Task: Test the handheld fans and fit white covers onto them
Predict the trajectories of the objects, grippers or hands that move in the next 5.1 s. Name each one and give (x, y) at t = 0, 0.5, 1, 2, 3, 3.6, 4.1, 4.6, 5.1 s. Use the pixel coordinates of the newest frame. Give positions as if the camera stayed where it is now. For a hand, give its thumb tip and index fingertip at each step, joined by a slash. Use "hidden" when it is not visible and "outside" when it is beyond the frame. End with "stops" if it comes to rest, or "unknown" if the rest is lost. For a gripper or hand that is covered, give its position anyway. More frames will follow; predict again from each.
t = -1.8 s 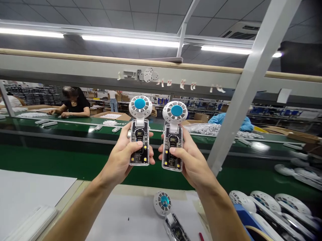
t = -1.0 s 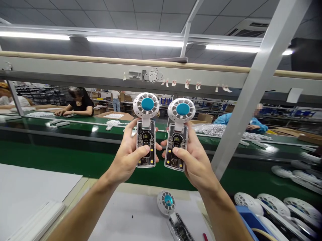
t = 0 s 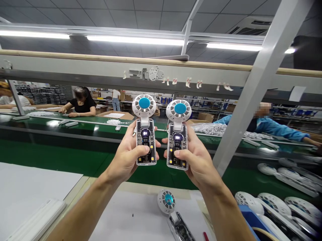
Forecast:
white handheld fan: (145, 130) (143, 129) (141, 131) (114, 134) (62, 148) stops
white handheld fan: (178, 135) (177, 135) (177, 135) (217, 163) (171, 166) stops
white handheld fan: hidden hidden (160, 160) (160, 160) (137, 156) (123, 165) (125, 114) (111, 115) (118, 116)
white handheld fan: (279, 176) (279, 176) (279, 176) (279, 176) (279, 176) (279, 176) (279, 176) (175, 159) (133, 119)
left hand: (154, 145)/(147, 122) (153, 141)/(144, 121) (154, 141)/(145, 122) (136, 129)/(131, 130) (152, 157)/(151, 152) (123, 167)/(118, 167) (129, 122)/(130, 120) (119, 124)/(120, 119) (128, 122)/(126, 114)
right hand: (173, 149)/(178, 120) (173, 144)/(176, 122) (174, 144)/(174, 123) (203, 138)/(202, 139) (170, 147)/(173, 143) (169, 142)/(171, 140) (186, 150)/(189, 148) (183, 149)/(186, 148) (151, 124)/(149, 128)

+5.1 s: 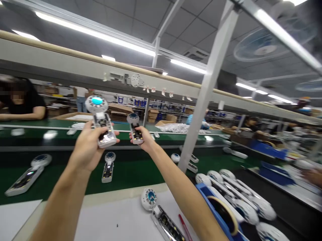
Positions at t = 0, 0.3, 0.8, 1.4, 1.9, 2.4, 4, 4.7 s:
white handheld fan: (102, 122) (115, 123) (133, 127) (139, 128) (135, 128) (135, 128) (100, 140) (85, 159)
white handheld fan: (135, 129) (141, 132) (162, 132) (163, 131) (160, 133) (159, 133) (188, 145) (151, 159)
left hand: (109, 127)/(106, 119) (121, 130)/(115, 117) (139, 138)/(125, 115) (143, 139)/(131, 117) (142, 141)/(128, 119) (143, 137)/(128, 120) (116, 131)/(111, 135) (107, 157)/(101, 154)
right hand: (130, 128)/(128, 132) (139, 138)/(135, 125) (154, 141)/(153, 122) (156, 140)/(155, 122) (154, 143)/(153, 122) (154, 140)/(153, 122) (172, 147)/(170, 140) (146, 154)/(149, 150)

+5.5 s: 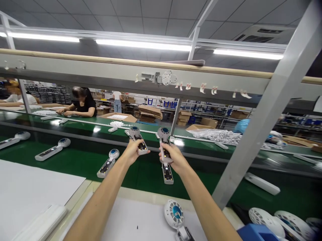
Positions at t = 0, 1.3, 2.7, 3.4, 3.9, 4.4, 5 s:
white handheld fan: (138, 141) (179, 136) hidden hidden (164, 144) (138, 160) (132, 164)
white handheld fan: (165, 144) (197, 136) (197, 136) (194, 135) (197, 161) (223, 165) (163, 177)
white handheld fan: (261, 182) (261, 182) (261, 182) (261, 182) (261, 182) (261, 182) (169, 162)
left hand: (144, 140)/(144, 139) (168, 148)/(159, 125) (165, 150)/(153, 123) (167, 146)/(157, 125) (163, 140)/(152, 131) unknown
right hand: (161, 143)/(160, 145) (180, 144)/(185, 122) (183, 149)/(188, 121) (184, 145)/(186, 122) (186, 140)/(181, 135) (211, 150)/(202, 146) (170, 164)/(173, 162)

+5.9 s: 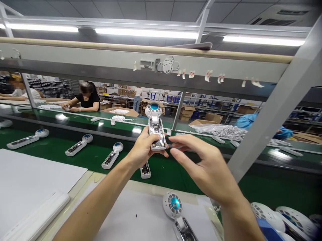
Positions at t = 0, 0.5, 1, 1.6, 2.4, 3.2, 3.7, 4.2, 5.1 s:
white handheld fan: (156, 127) (157, 120) (162, 120) (156, 120) (156, 123) (155, 125) (119, 126) (96, 123) (127, 157)
left hand: (162, 135)/(160, 129) (163, 138)/(157, 121) (166, 145)/(162, 116) (165, 142)/(154, 112) (164, 136)/(157, 117) (162, 137)/(154, 120) (139, 122)/(133, 122) (123, 116)/(119, 122) (136, 142)/(133, 137)
right hand: (172, 149)/(168, 140) (187, 150)/(191, 157) (205, 174)/(197, 165) (205, 174)/(197, 167) (209, 169)/(199, 171) (216, 167)/(204, 175) (213, 158)/(207, 179) (202, 157)/(202, 180) (204, 173)/(191, 157)

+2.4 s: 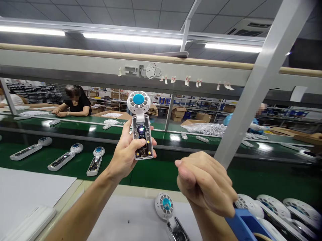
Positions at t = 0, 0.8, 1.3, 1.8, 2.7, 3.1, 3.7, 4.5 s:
white handheld fan: (141, 126) (141, 128) (106, 131) (81, 130) (118, 162) (115, 161) (99, 158) (99, 158)
left hand: (148, 139)/(143, 121) (148, 139)/(141, 123) (125, 126)/(119, 127) (108, 121)/(104, 127) (127, 146)/(124, 141) (162, 185)/(168, 171) (167, 182)/(170, 177) (144, 176)/(148, 185)
right hand: (183, 167)/(178, 169) (189, 164)/(182, 173) (189, 156)/(186, 176) (181, 156)/(182, 177) (177, 171)/(170, 157) (169, 162)/(167, 159) (172, 165)/(169, 165) (150, 180)/(143, 176)

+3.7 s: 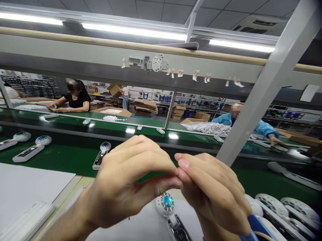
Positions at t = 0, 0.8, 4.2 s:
left hand: (177, 183)/(182, 179) (151, 176)/(156, 186) (157, 220)/(178, 228)
right hand: (183, 165)/(179, 164) (158, 180)/(150, 176) unknown

